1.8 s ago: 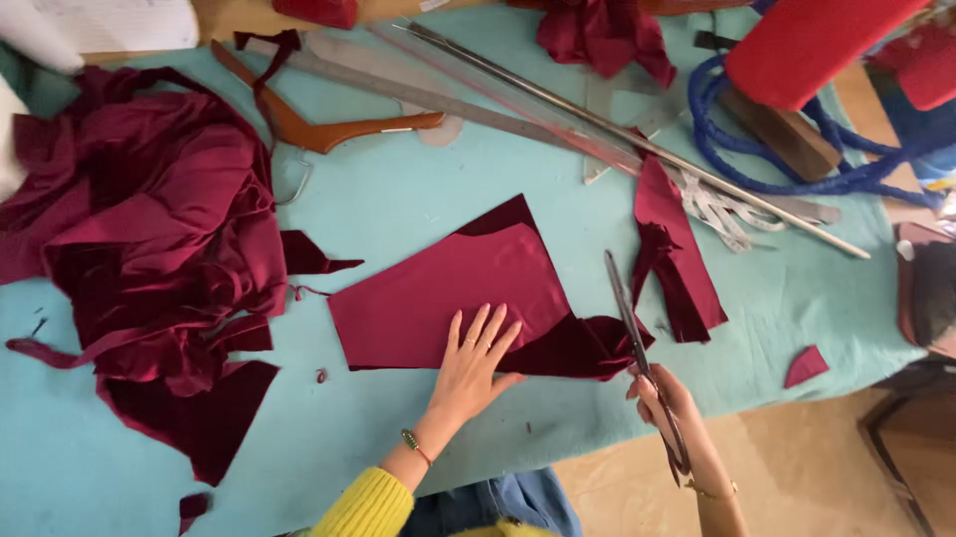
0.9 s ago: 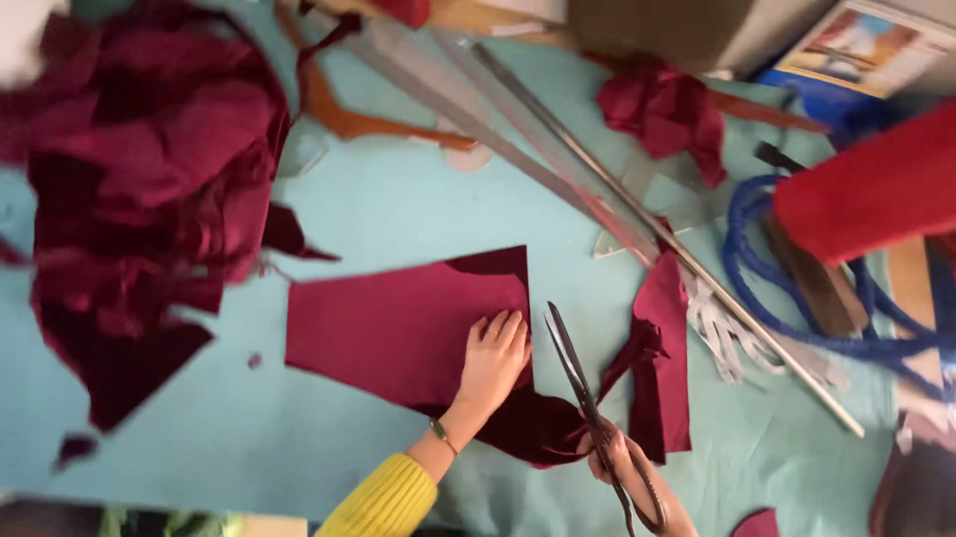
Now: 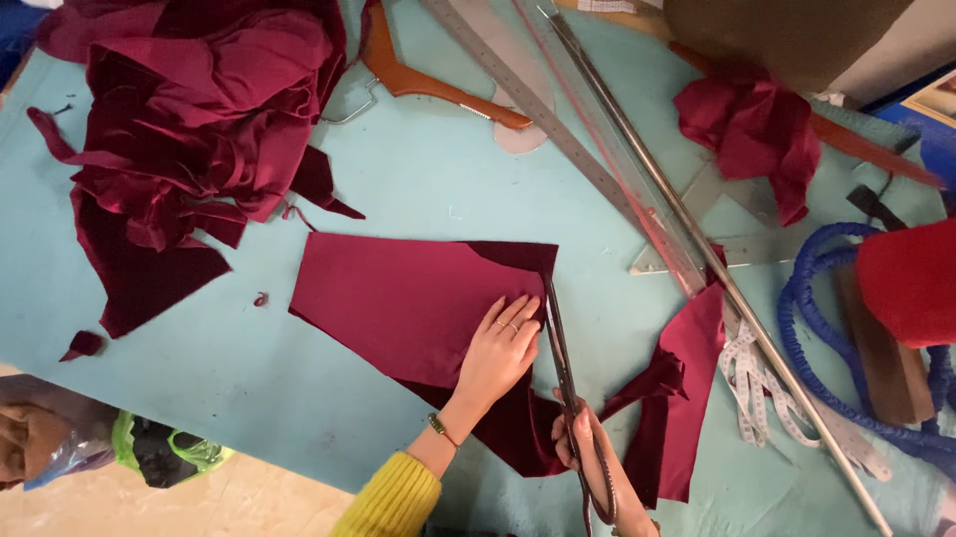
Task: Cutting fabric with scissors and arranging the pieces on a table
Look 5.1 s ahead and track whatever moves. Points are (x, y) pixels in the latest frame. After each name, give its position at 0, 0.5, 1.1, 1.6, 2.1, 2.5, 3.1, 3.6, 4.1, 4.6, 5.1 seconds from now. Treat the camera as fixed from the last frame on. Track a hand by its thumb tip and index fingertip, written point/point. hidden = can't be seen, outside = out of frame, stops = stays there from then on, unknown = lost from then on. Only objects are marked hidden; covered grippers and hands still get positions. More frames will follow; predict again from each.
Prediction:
large tailor's scissors: (571, 400) (574, 402) (598, 392) (610, 381) (632, 359) (643, 347) (651, 325) (639, 307) (626, 299) (605, 302) (593, 310)
left hand: (533, 329)/(534, 330) (537, 328)/(538, 327) (538, 330)/(538, 327) (539, 329)/(539, 327) (539, 328)/(538, 327) (541, 329)/(540, 326) (541, 329)/(541, 325) (542, 328)/(544, 319) (540, 331)/(539, 325) (490, 291)/(471, 249) (490, 291)/(473, 248)
right hand: (581, 412)/(550, 391) (585, 411)/(553, 390) (598, 398)/(573, 378) (612, 385)/(580, 369) (634, 369)/(608, 363) (645, 353)/(614, 341) (647, 341)/(622, 339) (640, 265)/(673, 297) (623, 310)/(600, 295) (600, 312)/(608, 321) (588, 322)/(607, 331)

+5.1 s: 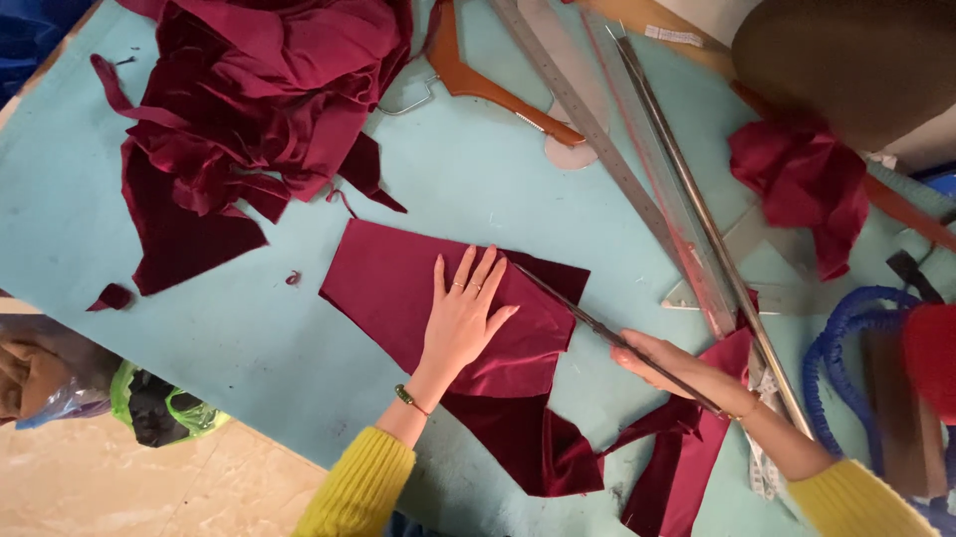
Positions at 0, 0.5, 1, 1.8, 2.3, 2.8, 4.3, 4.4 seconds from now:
large tailor's scissors: (617, 340) (604, 353) (582, 353) (609, 342) (662, 433) (663, 465) (635, 448) (633, 448)
dark burgundy velvet offcut with a tail: (538, 445) (538, 445) (538, 445) (538, 445) (538, 435) (523, 450) stops
left hand: (515, 305)/(505, 259) (517, 305)/(506, 259) (516, 304)/(503, 257) (518, 305)/(509, 260) (564, 486)/(567, 434) (550, 510)/(542, 501) (526, 501)/(534, 491) (526, 500)/(534, 491)
right hand: (611, 351)/(627, 363) (595, 357)/(612, 376) (569, 355)/(588, 381) (615, 344)/(595, 368) (670, 447)/(634, 453) (682, 486)/(639, 482) (645, 473)/(639, 471) (639, 476)/(616, 469)

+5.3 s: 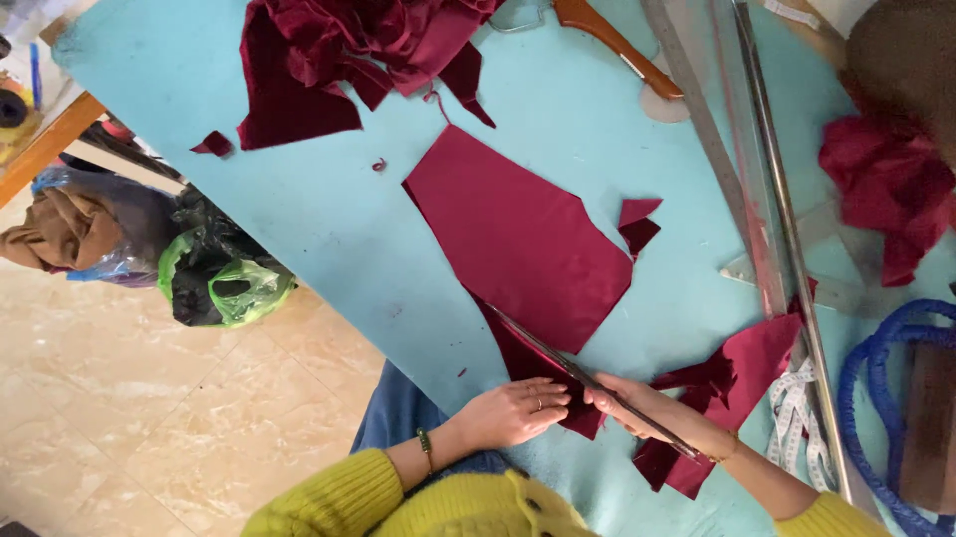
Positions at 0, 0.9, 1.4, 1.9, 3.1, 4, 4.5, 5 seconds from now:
large tailor's scissors: (586, 379) (553, 361) (653, 384) (781, 497) (787, 499) hidden hidden hidden
dark burgundy velvet offcut with a tail: (545, 379) (538, 377) (563, 407) (688, 364) (690, 407) (587, 324) (225, 257) hidden
small pointed burgundy offcut: (638, 224) (638, 224) (638, 224) (638, 224) (642, 227) (591, 324) (227, 257) hidden
left hand: (555, 421)/(564, 413) (551, 423)/(565, 415) (596, 425)/(609, 422) (689, 397)/(702, 363) (633, 241)/(640, 221) (535, 304)/(569, 294) (210, 258)/(206, 241) (180, 157)/(158, 137)
right hand: (591, 395)/(585, 404) (549, 370)/(574, 383) (650, 414)/(630, 407) (741, 515)/(777, 518) (671, 396)/(697, 378) (599, 316)/(599, 302) (347, 300)/(355, 253) (322, 266)/(340, 229)

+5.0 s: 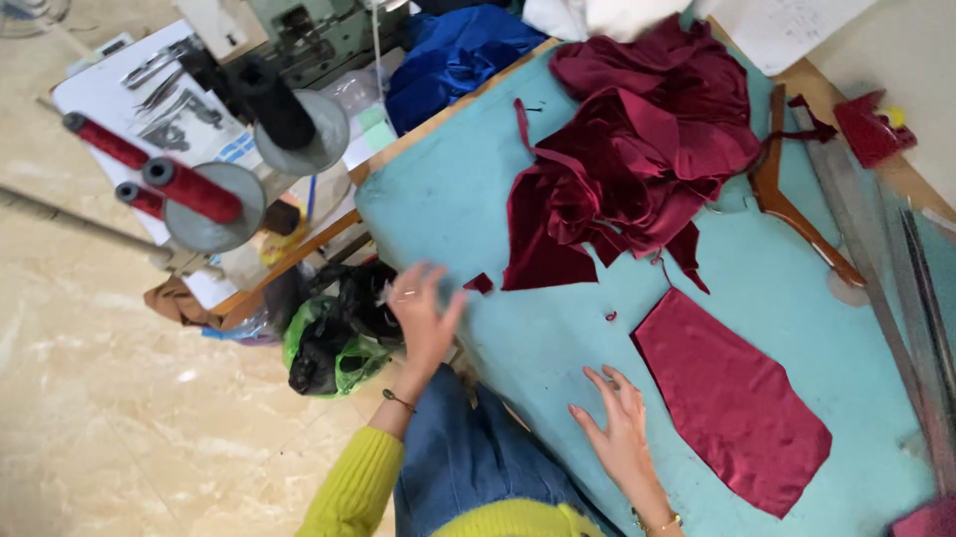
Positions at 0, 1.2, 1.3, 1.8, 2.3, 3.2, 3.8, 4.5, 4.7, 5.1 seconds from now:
small dark velvet scrap: (480, 283) (460, 174) (431, 204) (368, 309) (520, 321) hidden hidden hidden hidden hidden
long irregular burgundy velvet piece: (547, 246) (550, 224) (553, 220) (546, 195) (542, 212) (538, 219) stops
thin burgundy trimming with a curled end: (660, 264) (646, 257) (639, 261) (542, 344) (562, 345) (695, 345) (481, 338) (394, 325) (366, 297) hidden
left hand: (455, 292)/(438, 272) (469, 182)/(460, 171) (437, 209)/(425, 199) (373, 312)/(361, 307) (533, 324)/(528, 320) (523, 347)/(511, 339) (463, 346)/(453, 338) (379, 319)/(371, 310) (372, 296)/(360, 287) (384, 283)/(370, 272)
right hand: (574, 408)/(585, 372) (641, 262)/(652, 248) (638, 265)/(640, 263) (541, 389)/(547, 393) (584, 348)/(589, 345) (698, 365)/(702, 356) (606, 317)/(614, 309) (518, 337)/(514, 321) (509, 342)/(515, 317) (510, 338)/(515, 338)

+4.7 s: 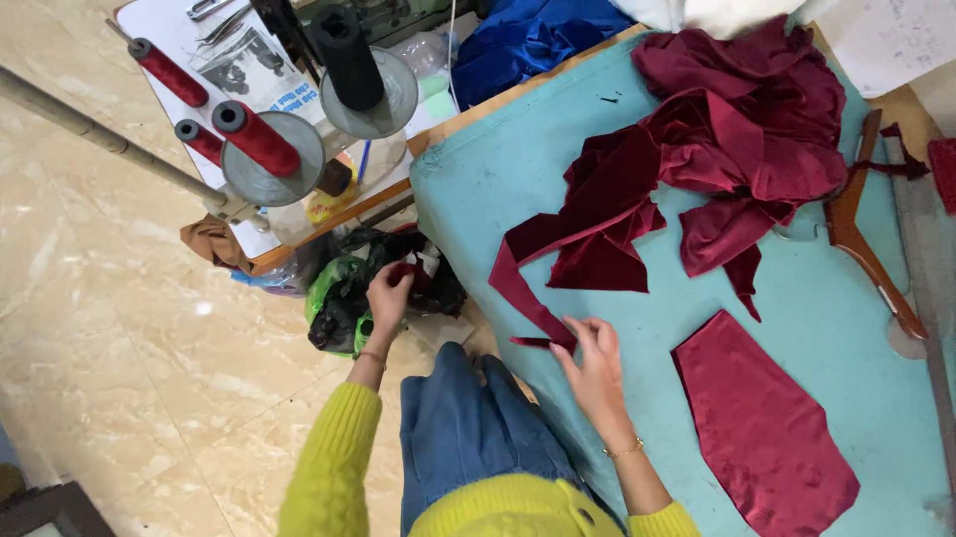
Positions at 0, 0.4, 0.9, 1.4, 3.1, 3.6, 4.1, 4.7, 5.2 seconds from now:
long irregular burgundy velvet piece: (592, 216) (597, 219) (596, 271) (711, 400) (644, 348) (656, 344) (676, 389) (716, 385) (652, 379)
left hand: (413, 273)/(402, 261) (430, 263)/(417, 250) (602, 331)/(603, 274) (571, 278)/(586, 257) (496, 265)/(499, 248) (527, 233)/(526, 235) (549, 210)/(532, 211) (650, 361)/(649, 357) (617, 404)/(647, 338)
right hand: (554, 346)/(564, 320) (557, 342)/(562, 343) (684, 436)/(680, 425) (763, 467)/(765, 471) outside unknown

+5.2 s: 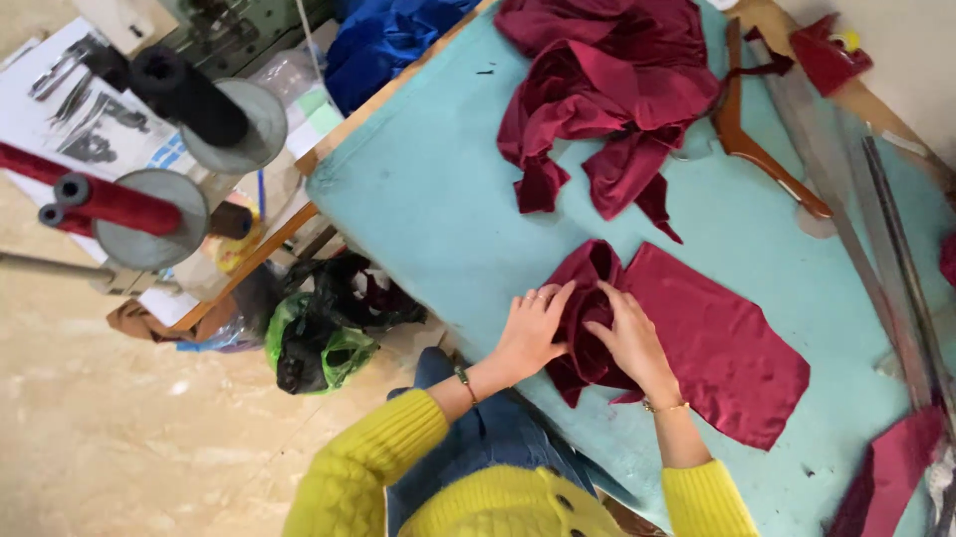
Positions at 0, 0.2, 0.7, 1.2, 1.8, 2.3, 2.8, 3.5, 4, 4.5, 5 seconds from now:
long irregular burgundy velvet piece: (586, 318) (582, 324) (448, 303) (365, 285) (379, 275) (379, 275) hidden hidden hidden hidden hidden
large crumpled burgundy fabric: (612, 82) (612, 82) (612, 82) (612, 82) (618, 63) (606, 76) (601, 97) (624, 70) (618, 44) (603, 50) (603, 50)
narrow burgundy velvet strip: (757, 69) (757, 69) (757, 69) (757, 69) (757, 69) (757, 69) (757, 69) (757, 69) (749, 64) (767, 59) (538, 200)
left hand: (565, 352)/(573, 282) (561, 358)/(571, 285) (429, 314)/(416, 298) (386, 296)/(359, 296) (429, 288)/(419, 272) (516, 277)/(514, 282) (551, 180)/(511, 126) (574, 254)/(600, 216) (630, 18)/outside (608, 157)/(619, 160) (505, 220)/(515, 235)
right hand: (589, 326)/(596, 285) (575, 328)/(569, 310) (598, 324)/(600, 305) (584, 300)/(590, 284) (594, 259)/(592, 253) (514, 418)/(528, 421) (602, 364)/(597, 371) (680, 222)/(685, 209) (694, 133)/(689, 130) (677, 127)/(670, 118) (585, 320)/(574, 306)

